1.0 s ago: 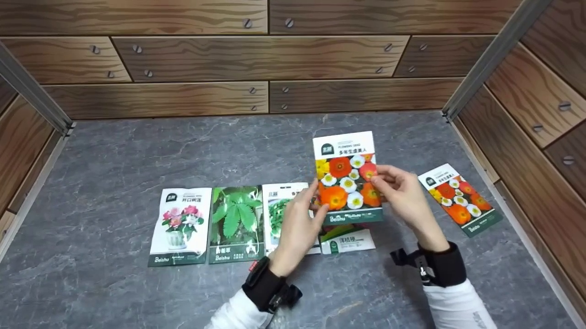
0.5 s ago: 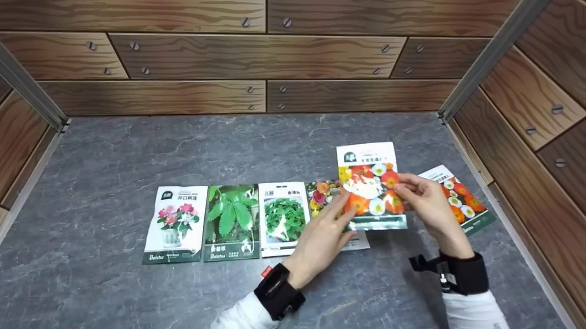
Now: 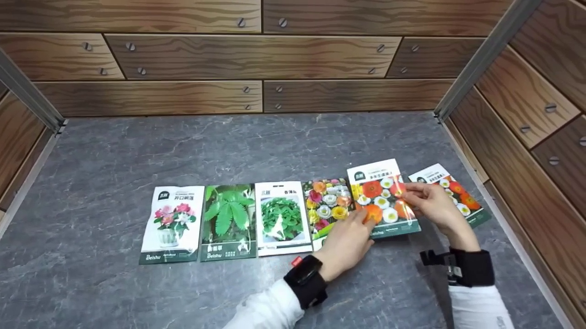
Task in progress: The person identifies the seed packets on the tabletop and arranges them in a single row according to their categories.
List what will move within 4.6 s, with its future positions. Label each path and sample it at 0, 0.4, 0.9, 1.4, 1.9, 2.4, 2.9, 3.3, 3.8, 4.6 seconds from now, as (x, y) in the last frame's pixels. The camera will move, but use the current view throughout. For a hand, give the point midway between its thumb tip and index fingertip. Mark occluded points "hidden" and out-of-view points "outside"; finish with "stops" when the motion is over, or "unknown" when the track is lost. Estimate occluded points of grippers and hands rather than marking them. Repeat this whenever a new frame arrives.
orange and white poppy seed packet: (450, 197) (450, 197) (450, 197) (450, 197) (450, 197) (450, 197) (450, 197) (447, 197) (440, 199) (394, 176)
left hand: (380, 233) (381, 239) (380, 240) (379, 242) (380, 243) (367, 224) (328, 213) (327, 212) (328, 212) (349, 188)
right hand: (406, 193) (403, 199) (401, 205) (399, 207) (397, 209) (404, 201) (425, 208) (453, 203) (457, 201) (419, 179)

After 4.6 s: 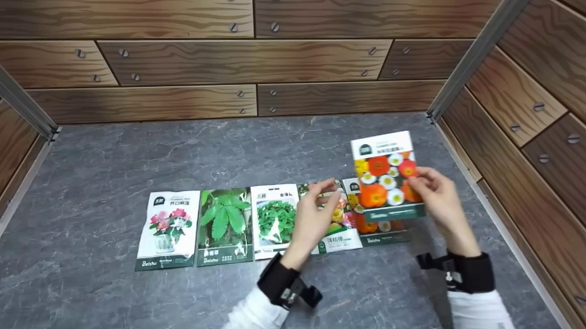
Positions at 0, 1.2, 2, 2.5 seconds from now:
orange and white poppy seed packet: (388, 176) (392, 190) (429, 195) (425, 203)
left hand: (344, 190) (373, 199) (424, 232) (419, 246)
right hand: (413, 179) (418, 186) (451, 191) (448, 199)

